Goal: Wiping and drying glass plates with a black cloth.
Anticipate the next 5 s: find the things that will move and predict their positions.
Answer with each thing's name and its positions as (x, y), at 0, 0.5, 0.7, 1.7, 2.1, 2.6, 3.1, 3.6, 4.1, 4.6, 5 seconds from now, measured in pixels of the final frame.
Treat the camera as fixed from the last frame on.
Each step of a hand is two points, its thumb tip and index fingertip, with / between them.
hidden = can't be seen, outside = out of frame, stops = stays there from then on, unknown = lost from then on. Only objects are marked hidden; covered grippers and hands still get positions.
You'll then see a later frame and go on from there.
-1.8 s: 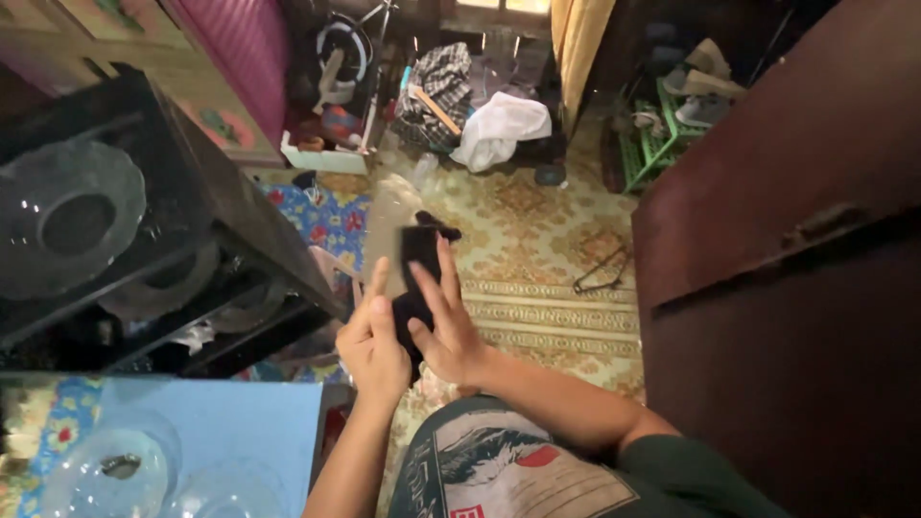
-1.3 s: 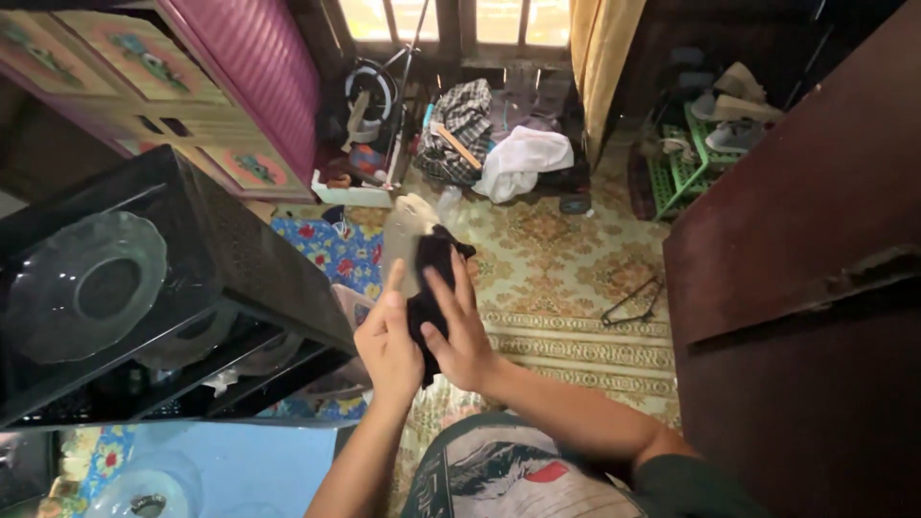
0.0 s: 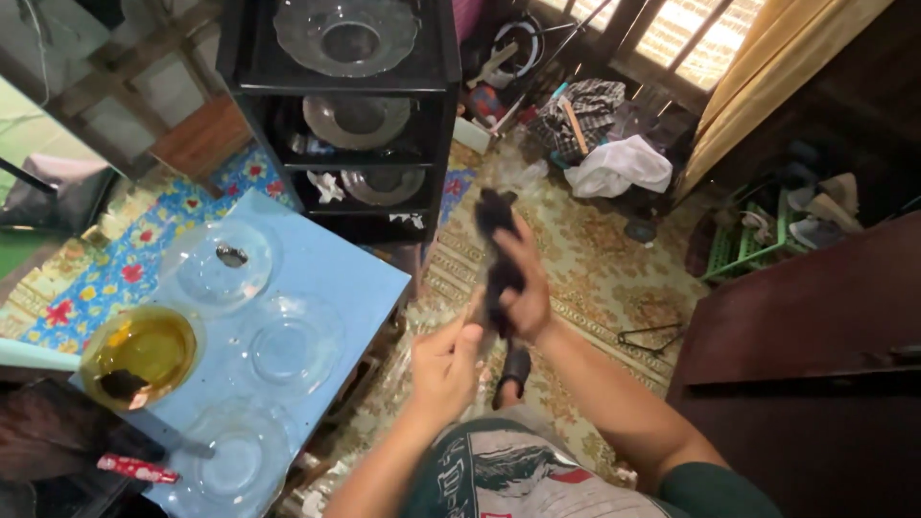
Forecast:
clear glass plate: (488, 270) (507, 258) (563, 226) (512, 251) (491, 302) (483, 302) (513, 254) (560, 248) (520, 271) (490, 300) (511, 284)
black cloth: (499, 256) (525, 252) (571, 244) (567, 224) (509, 235) (506, 235) (517, 250) (529, 226) (484, 265) (460, 291) (492, 274)
left hand: (474, 321)/(479, 293) (504, 307)/(503, 280) (590, 304)/(580, 258) (455, 276)/(458, 232) (452, 325)/(450, 268) (454, 328)/(456, 278) (481, 281)/(474, 235) (525, 257)/(515, 219) (465, 278)/(470, 243) (431, 318)/(445, 281) (467, 309)/(457, 260)
right hand: (505, 287)/(501, 228) (531, 289)/(532, 232) (610, 252)/(565, 217) (536, 257)/(561, 206) (457, 299)/(474, 233) (462, 276)/(483, 223) (495, 300)/(499, 245) (516, 265)/(524, 212) (489, 303)/(476, 249) (449, 335)/(441, 285) (475, 312)/(480, 260)

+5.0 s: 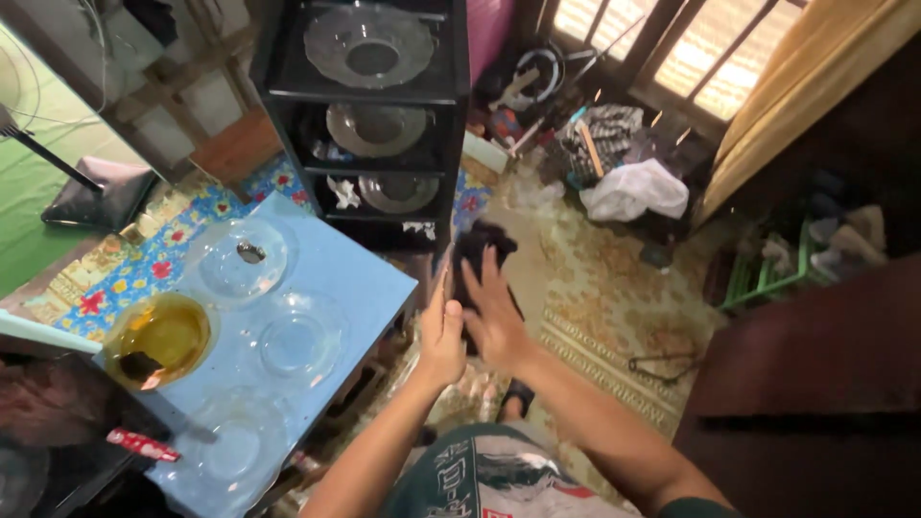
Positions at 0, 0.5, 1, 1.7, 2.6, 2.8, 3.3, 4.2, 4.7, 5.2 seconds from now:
clear glass plate: (498, 281) (561, 209) (586, 174) (516, 252) (483, 268) (512, 258) (566, 230) (538, 270) (509, 324) (518, 296)
black cloth: (484, 273) (546, 221) (571, 186) (483, 260) (503, 249) (479, 264) (537, 209) (507, 277) (477, 307) (490, 283)
left hand: (454, 301)/(448, 257) (521, 238)/(504, 189) (552, 211)/(529, 159) (473, 280)/(463, 230) (438, 275)/(446, 241) (465, 265)/(467, 237) (528, 220)/(531, 208) (492, 279)/(499, 255) (464, 327)/(475, 317) (472, 303)/(475, 282)
right hand: (467, 309)/(473, 260) (537, 257)/(536, 211) (545, 219)/(565, 165) (477, 299)/(475, 251) (479, 278)/(490, 230) (479, 305)/(472, 253) (528, 249)/(525, 198) (496, 322)/(497, 269) (478, 349)/(471, 297) (480, 332)/(474, 276)

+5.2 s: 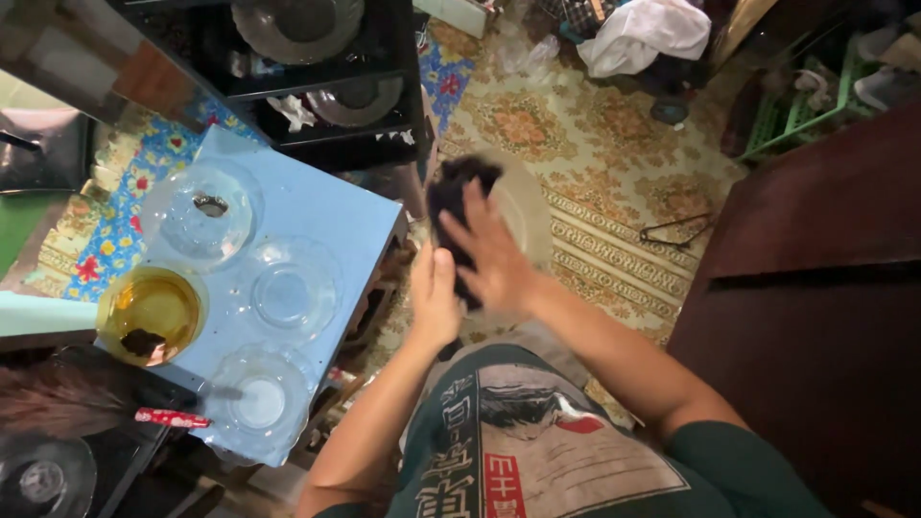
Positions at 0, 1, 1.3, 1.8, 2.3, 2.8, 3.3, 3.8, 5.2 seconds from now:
clear glass plate: (492, 233) (528, 134) (497, 177) (448, 249) (441, 263) (475, 239) (539, 187) (558, 148) (513, 229)
black cloth: (460, 219) (485, 165) (503, 136) (457, 194) (430, 223) (464, 196) (509, 177) (519, 165) (521, 162)
left hand: (439, 251)/(443, 221) (481, 156)/(468, 117) (448, 191)/(440, 146) (403, 271)/(395, 217) (390, 296)/(387, 244) (426, 272)/(423, 227) (496, 203)/(486, 155) (502, 164)/(496, 115) (474, 240)/(464, 200)
right hand: (457, 274)/(441, 215) (489, 213)/(477, 151) (482, 169)/(489, 109) (437, 241)/(430, 183) (422, 281)/(398, 230) (446, 247)/(425, 191) (497, 220)/(499, 160) (523, 214)/(511, 148) (495, 211)/(499, 145)

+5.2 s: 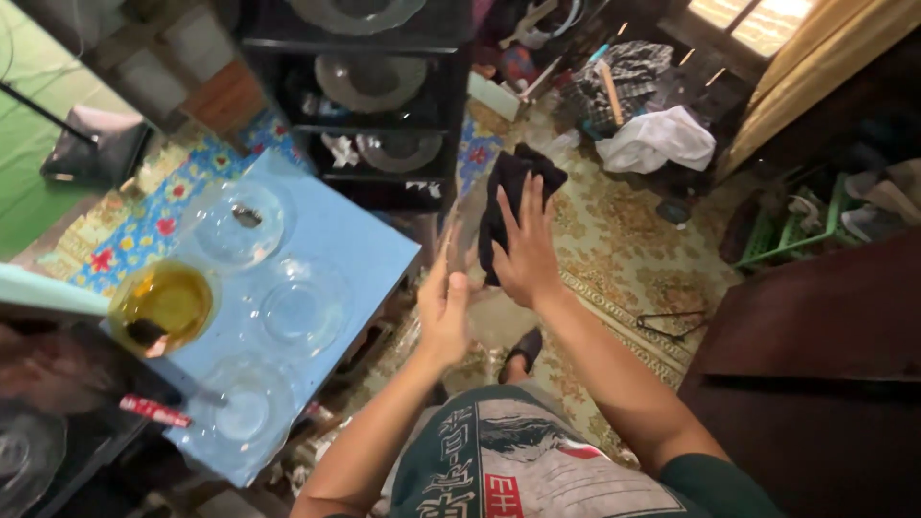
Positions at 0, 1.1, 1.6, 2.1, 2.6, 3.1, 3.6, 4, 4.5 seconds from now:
clear glass plate: (501, 266) (521, 281) (497, 294) (519, 259) (517, 225) (481, 290) (567, 382) (628, 402) (711, 439)
black cloth: (517, 209) (537, 217) (482, 246) (502, 238) (496, 222) (523, 309) (627, 332) (648, 368) (781, 456)
left hand: (463, 269)/(459, 234) (474, 278)/(481, 237) (445, 303)/(443, 256) (489, 279)/(469, 233) (482, 244)/(471, 207) (428, 285)/(438, 265) (532, 447)/(516, 379) (615, 437)/(624, 406) (686, 465)/(686, 429)
right hand: (487, 250)/(498, 190) (495, 255)/(513, 198) (457, 289)/(458, 235) (485, 301)/(484, 239) (493, 290)/(484, 225) (531, 348)/(515, 317) (622, 358)/(615, 336) (702, 424)/(661, 391) (759, 502)/(766, 450)

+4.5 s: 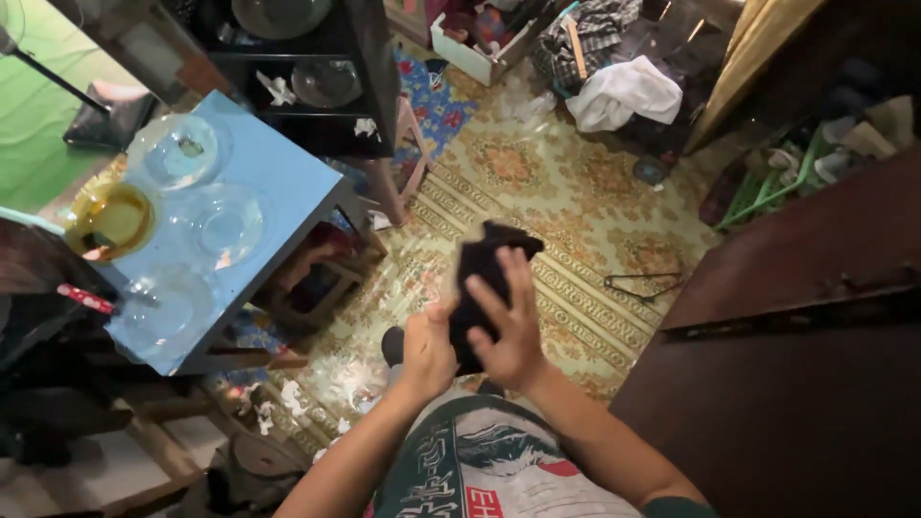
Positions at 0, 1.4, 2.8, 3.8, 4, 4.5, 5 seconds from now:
clear glass plate: (478, 299) (412, 221) (441, 279) (431, 272) (441, 276) (471, 290) (452, 304)
black cloth: (489, 288) (389, 215) (439, 274) (425, 254) (437, 268) (420, 290) (410, 281)
left hand: (433, 309)/(470, 298) (389, 245)/(408, 271) (422, 299)/(430, 316) (437, 268)/(435, 282) (423, 282)/(421, 294) (425, 299)/(389, 255) (446, 301)/(428, 255)
right hand: (469, 328)/(472, 279) (385, 253)/(372, 211) (426, 308)/(428, 264) (439, 266)/(433, 217) (509, 241)/(539, 208) (527, 282)/(502, 287) (526, 279)/(480, 302)

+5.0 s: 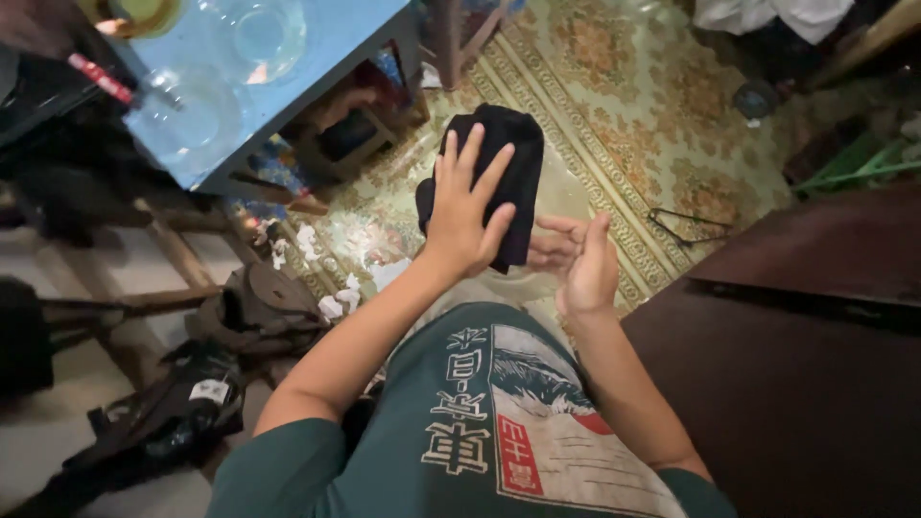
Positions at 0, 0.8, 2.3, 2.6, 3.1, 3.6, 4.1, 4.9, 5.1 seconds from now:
clear glass plate: (515, 216) (517, 165) (561, 212) (550, 218) (534, 175) (533, 119) (548, 130) (571, 267) (569, 296)
black cloth: (486, 184) (511, 119) (575, 196) (551, 192) (549, 174) (542, 114) (543, 122) (577, 328) (579, 341)
left hand: (519, 219)/(518, 161) (528, 149)/(538, 93) (583, 232)/(606, 184) (574, 220)/(581, 168) (568, 210)/(587, 162) (557, 156)/(591, 106) (557, 163)/(604, 113) (605, 353)/(636, 311) (611, 365)/(651, 338)
right hand: (611, 218)/(545, 223) (623, 171)/(543, 175) (649, 221)/(609, 235) (647, 212)/(603, 236) (644, 184)/(599, 156) (632, 122)/(595, 110) (633, 156)/(595, 183) (689, 290)/(636, 271) (700, 338)/(618, 280)

